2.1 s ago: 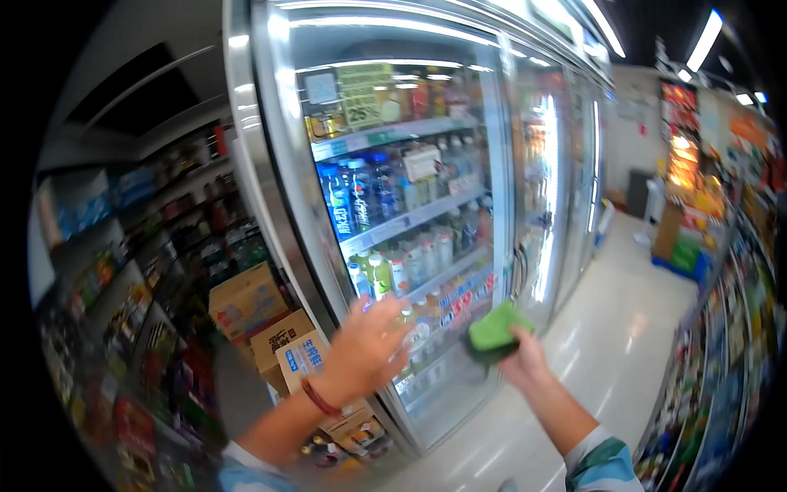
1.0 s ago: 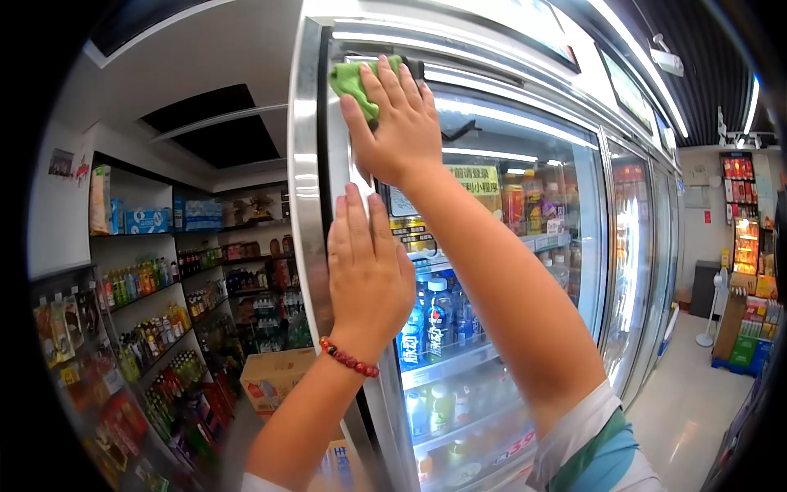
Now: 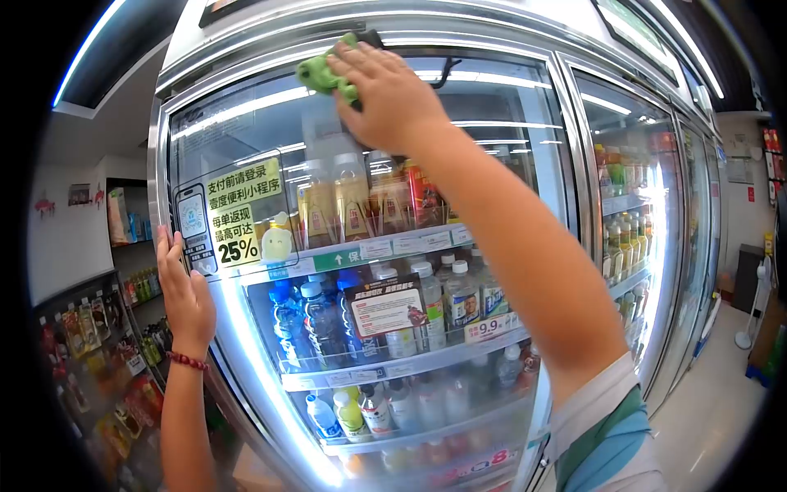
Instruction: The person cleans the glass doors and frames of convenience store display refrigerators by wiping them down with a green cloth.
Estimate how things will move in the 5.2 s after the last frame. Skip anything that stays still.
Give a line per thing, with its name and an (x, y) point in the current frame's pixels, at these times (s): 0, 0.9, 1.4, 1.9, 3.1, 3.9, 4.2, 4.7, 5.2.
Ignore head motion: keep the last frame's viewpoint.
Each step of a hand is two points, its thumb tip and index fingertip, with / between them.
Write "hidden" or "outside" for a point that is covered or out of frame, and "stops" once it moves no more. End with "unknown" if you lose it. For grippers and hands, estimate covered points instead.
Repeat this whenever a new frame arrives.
green cleaning cloth: (334, 69) (488, 88) (329, 136) (162, 241) hidden hidden (161, 227) (319, 189) hidden
right hand: (336, 97)/(333, 54) (476, 67)/(465, 44) unknown

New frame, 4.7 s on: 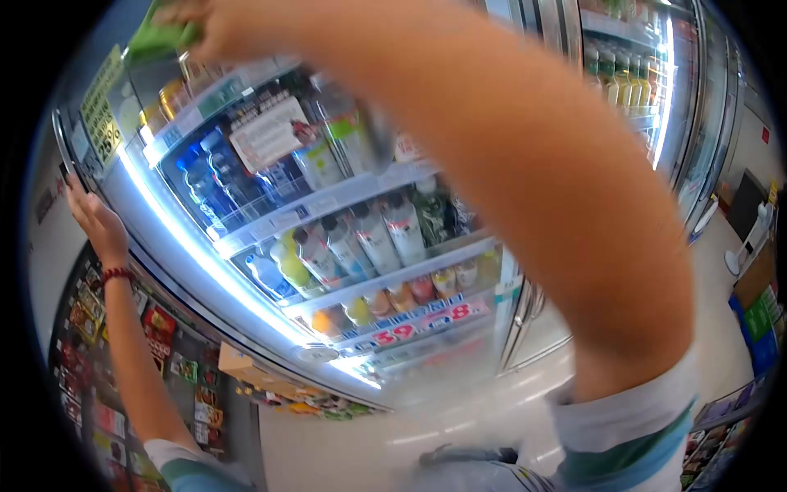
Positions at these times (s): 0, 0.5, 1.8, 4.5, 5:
green cleaning cloth: (160, 34) hidden (480, 335) hidden (275, 327)

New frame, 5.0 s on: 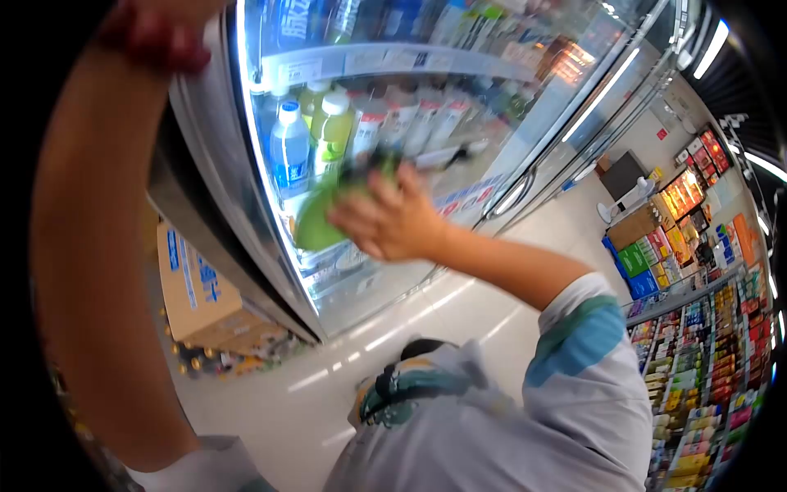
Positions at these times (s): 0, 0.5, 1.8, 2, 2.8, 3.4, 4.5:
green cleaning cloth: (342, 203) hidden outside (416, 181) (588, 77) (561, 326) (596, 283)

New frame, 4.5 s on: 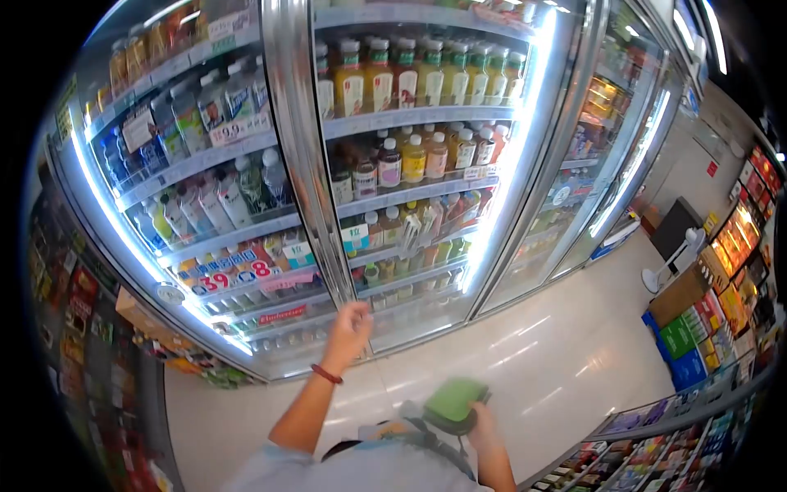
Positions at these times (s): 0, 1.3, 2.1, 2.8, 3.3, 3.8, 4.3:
green cleaning cloth: (455, 405) (517, 247) (388, 72) (333, 96) (328, 96) (322, 93) (309, 91)
left hand: (368, 323)/(363, 312) (345, 266)/(323, 262) (339, 266)/(319, 259) stops
right hand: (471, 402)/(468, 394) (529, 242)/(531, 235) (387, 106)/(368, 81) (335, 127)/(311, 103) (324, 131)/(308, 100) (313, 132)/(302, 97) (305, 134)/(292, 98)

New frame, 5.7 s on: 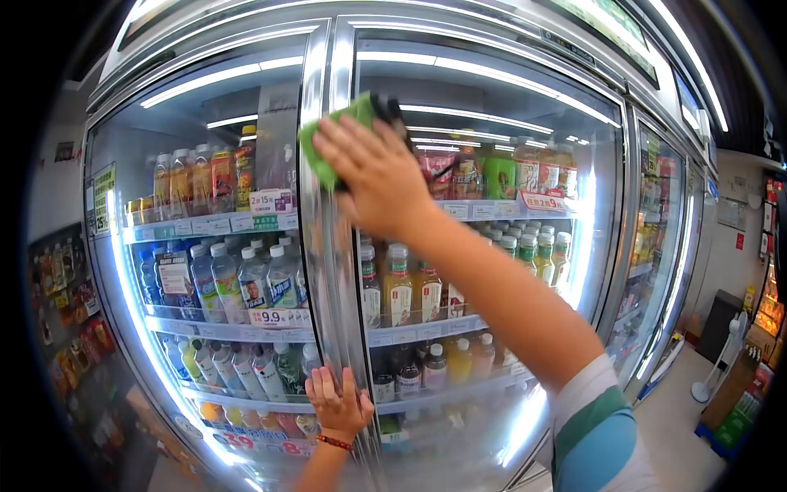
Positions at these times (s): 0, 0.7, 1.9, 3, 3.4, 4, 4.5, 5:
green cleaning cloth: (348, 138) (434, 32) (493, 85) (478, 158) (482, 161) (399, 301) (387, 307) (390, 330)
right hand: (339, 188)/(323, 132) (394, 40)/(410, 16) (435, 117)/(485, 70) (442, 225)/(475, 125) (440, 223)/(474, 120) (393, 362)/(372, 302) (372, 358)/(365, 300) (381, 379)/(364, 336)

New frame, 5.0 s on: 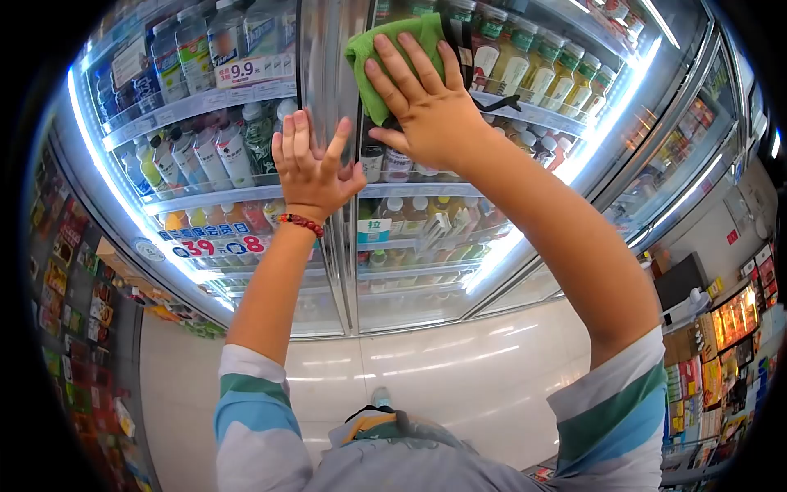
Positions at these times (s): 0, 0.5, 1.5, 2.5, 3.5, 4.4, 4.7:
green cleaning cloth: (403, 64) (403, 92) (429, 436) (417, 459) (416, 475) (424, 478) (431, 470)
right hand: (376, 133)/(366, 67) (407, 136)/(374, 100) (424, 415)/(448, 380) (414, 423)/(415, 414) (392, 460)/(409, 452) (408, 457)/(415, 453) (414, 449)/(420, 446)

